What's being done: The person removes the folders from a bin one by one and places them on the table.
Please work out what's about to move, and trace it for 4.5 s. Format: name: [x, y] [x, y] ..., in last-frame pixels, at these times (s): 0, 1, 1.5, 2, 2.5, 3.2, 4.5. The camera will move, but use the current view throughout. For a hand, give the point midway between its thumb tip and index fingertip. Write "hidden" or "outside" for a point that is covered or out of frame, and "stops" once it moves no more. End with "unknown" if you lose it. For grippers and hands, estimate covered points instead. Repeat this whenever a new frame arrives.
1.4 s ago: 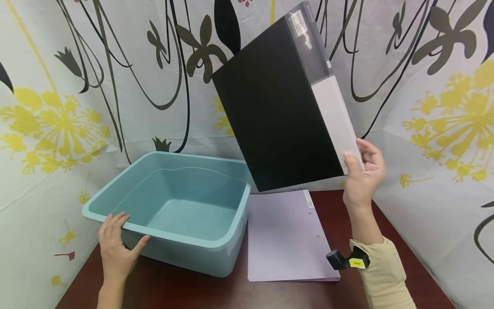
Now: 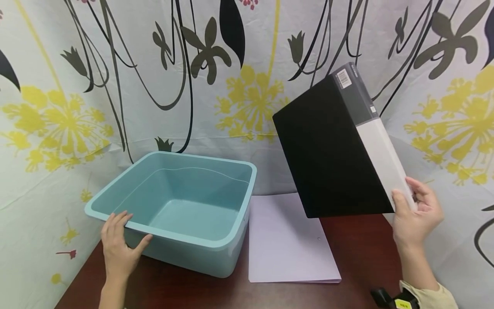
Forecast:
black folder with gray and white spine: [343, 149] [356, 195] [358, 204] [360, 209] [362, 215] [363, 221] [357, 227]
right hand: [405, 184] [416, 211] [415, 216] [416, 219] [420, 230] [423, 238] [411, 245]

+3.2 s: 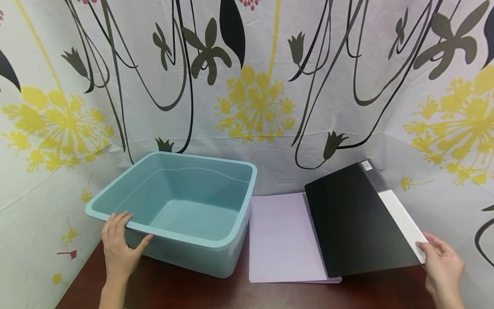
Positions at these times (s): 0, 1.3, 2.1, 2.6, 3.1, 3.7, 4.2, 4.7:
black folder with gray and white spine: [363, 221] [358, 227] [358, 231] stops
right hand: [423, 238] [411, 245] [412, 254] [412, 254] [413, 253] [411, 251] [401, 239] [395, 234]

